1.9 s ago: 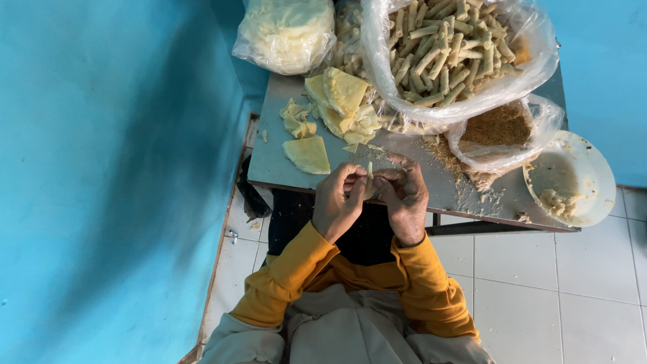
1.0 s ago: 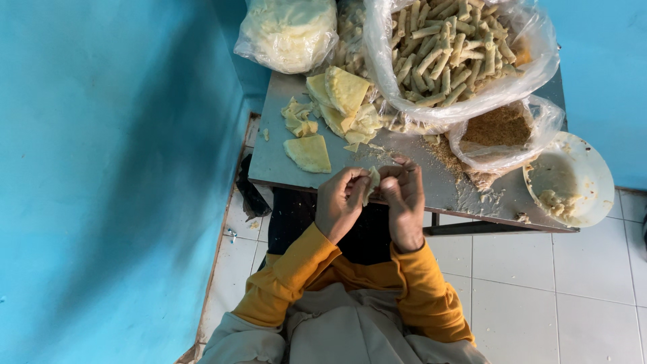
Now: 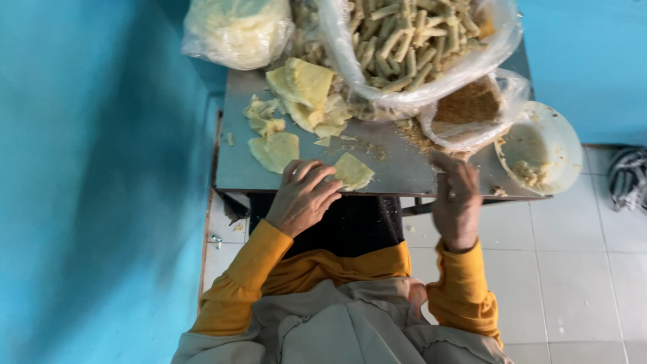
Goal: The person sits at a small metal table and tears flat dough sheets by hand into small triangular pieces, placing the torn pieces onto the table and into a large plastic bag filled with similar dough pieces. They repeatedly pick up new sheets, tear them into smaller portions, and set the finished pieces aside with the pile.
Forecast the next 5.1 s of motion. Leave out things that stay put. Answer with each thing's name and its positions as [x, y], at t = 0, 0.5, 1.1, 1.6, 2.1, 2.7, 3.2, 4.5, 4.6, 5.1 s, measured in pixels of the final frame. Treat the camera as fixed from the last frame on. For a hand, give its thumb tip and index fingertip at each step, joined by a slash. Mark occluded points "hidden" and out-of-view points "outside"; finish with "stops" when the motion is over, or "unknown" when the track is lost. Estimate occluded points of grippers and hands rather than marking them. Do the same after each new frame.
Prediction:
left hand: [338, 196]/[336, 186] [338, 196]/[338, 186] [334, 194]/[333, 184] [332, 193]/[332, 184] [332, 192]/[332, 185] [332, 192]/[332, 184] [332, 192]/[333, 184] [330, 184]/[322, 183] [330, 183]/[322, 182] [330, 184]/[333, 174]
right hand: [442, 176]/[433, 157] [487, 196]/[469, 167] [462, 197]/[431, 179] [365, 177]/[345, 152] [369, 179]/[341, 173] [368, 187]/[344, 169] [456, 104]/[449, 97] [373, 186]/[358, 174] [376, 176]/[367, 167] [375, 171]/[365, 151]

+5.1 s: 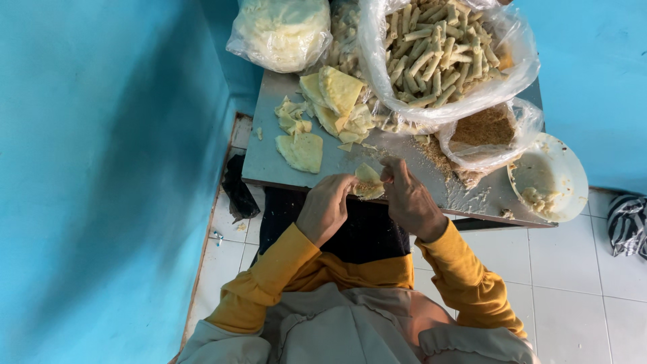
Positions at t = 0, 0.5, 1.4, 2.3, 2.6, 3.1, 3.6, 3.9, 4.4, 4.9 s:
triangular dough wrapper: [368, 182] [366, 182] [363, 175] [359, 178] [365, 176] [359, 161] hidden hidden hidden hidden
triangular dough wrapper: hidden hidden hidden hidden hidden hidden hidden [324, 138] [397, 129] [366, 179]
left hand: [349, 189]/[353, 180] [354, 198]/[360, 187] [355, 185]/[357, 179] [352, 194]/[358, 178] [358, 203]/[355, 178] [315, 157]/[304, 129] [300, 144]/[292, 125] [310, 145]/[312, 135] [297, 145]/[296, 128] [354, 201]/[353, 188]
right hand: [393, 182]/[386, 162] [375, 200]/[373, 171] [372, 182]/[369, 151] [375, 192]/[370, 165] [377, 201]/[373, 170] [375, 166]/[366, 132] [350, 143]/[352, 119] [328, 149]/[342, 117] [397, 143]/[411, 112] [478, 209]/[468, 185]

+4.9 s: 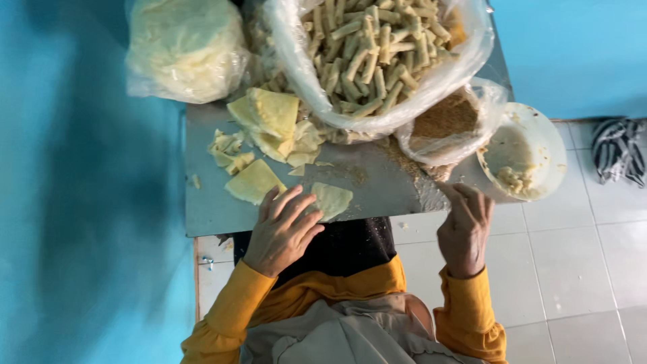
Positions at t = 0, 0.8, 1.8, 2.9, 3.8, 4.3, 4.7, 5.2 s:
triangular dough wrapper: [330, 200] [329, 204] [328, 202] [329, 202] [315, 201] [326, 203] [322, 203] [318, 195]
left hand: [322, 227]/[317, 214] [319, 225]/[318, 212] [314, 224]/[316, 216] [317, 223]/[314, 217] [304, 214]/[294, 213] [309, 213]/[303, 211] [316, 225]/[317, 211] [313, 211]/[317, 202]
right hand: [454, 207]/[439, 185] [481, 221]/[462, 186] [354, 198]/[329, 171] [421, 127]/[423, 118] [327, 209]/[320, 206] [348, 196]/[346, 189] [348, 203]/[332, 189] [324, 203]/[318, 182]

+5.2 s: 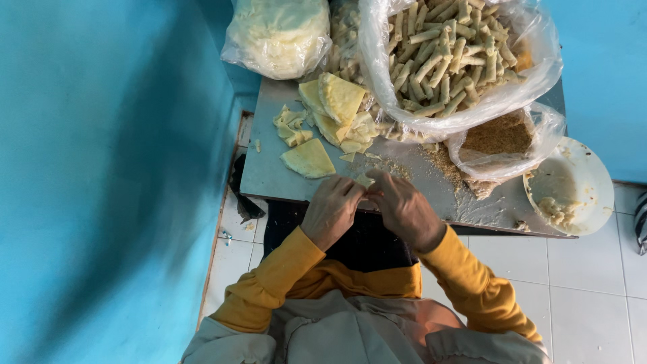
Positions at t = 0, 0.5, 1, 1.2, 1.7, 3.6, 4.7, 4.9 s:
small stack of triangular dough sheets: [308, 159] [308, 159] [308, 159] [308, 159] [308, 159] [432, 155] [364, 185] [358, 190]
left hand: [355, 200]/[360, 192] [356, 200]/[359, 191] [353, 199]/[356, 189] [355, 195]/[355, 190] [356, 210]/[354, 188] [298, 162]/[299, 144] [361, 197]/[366, 186] [356, 196]/[359, 189]
right hand: [369, 193]/[369, 171] [371, 189]/[369, 173] [376, 193]/[373, 178] [370, 191]/[370, 167] [381, 198]/[373, 175] [440, 169]/[435, 144] [375, 196]/[386, 164] [379, 192]/[387, 165]

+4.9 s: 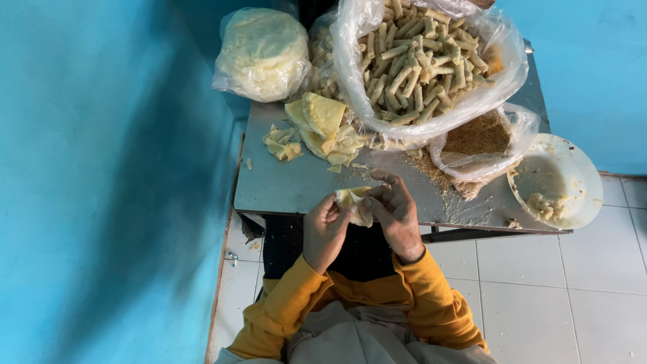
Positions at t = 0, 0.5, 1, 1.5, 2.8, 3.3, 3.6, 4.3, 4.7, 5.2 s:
small stack of triangular dough sheets: [351, 200] [308, 176] stops
triangular dough wrapper: [362, 210] [376, 202] [378, 210] [378, 210] [378, 210] [377, 209] [375, 210] [367, 209] [369, 209] [373, 210]
left hand: [348, 205]/[351, 199] [306, 186]/[290, 160] [316, 191]/[302, 168] [316, 191]/[306, 171] [349, 224]/[348, 209] [356, 224]/[361, 221] [353, 225]/[359, 220] [348, 223]/[355, 217] [350, 222]/[355, 217] [354, 223]/[355, 217]
right hand: [371, 201]/[376, 175] [382, 213]/[376, 202] [550, 253]/[560, 216] [543, 243]/[543, 214] [489, 250]/[467, 219] [490, 254]/[474, 215] [470, 234]/[452, 222] [389, 210]/[376, 196] [390, 223]/[372, 206] [474, 141]/[462, 138]

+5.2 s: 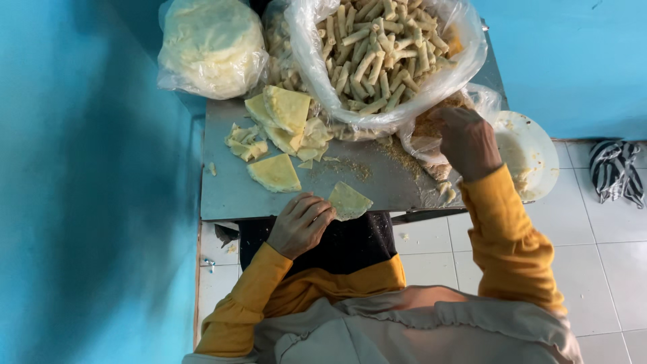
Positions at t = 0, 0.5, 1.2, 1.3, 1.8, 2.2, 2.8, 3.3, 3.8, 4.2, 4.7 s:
triangular dough wrapper: [349, 201] [349, 200] [340, 195] [342, 198] [344, 197] [344, 199] [339, 191] stops
left hand: [331, 216]/[332, 210] [330, 217]/[332, 209] [331, 215]/[330, 209] [331, 214]/[329, 208] [330, 213]/[330, 206] [336, 219]/[339, 207] [336, 210]/[340, 200] [341, 200]/[337, 195] [332, 202]/[333, 194] [332, 207]/[334, 193] [329, 195]/[322, 182]
right hand: [441, 122]/[429, 120] [412, 126]/[418, 126] [354, 215]/[341, 201] [363, 219]/[350, 203] [371, 218]/[353, 202] [366, 210]/[357, 195] [350, 199]/[342, 169] [348, 192]/[340, 158] [345, 193]/[339, 162] [354, 196]/[341, 170] [356, 192]/[341, 162]

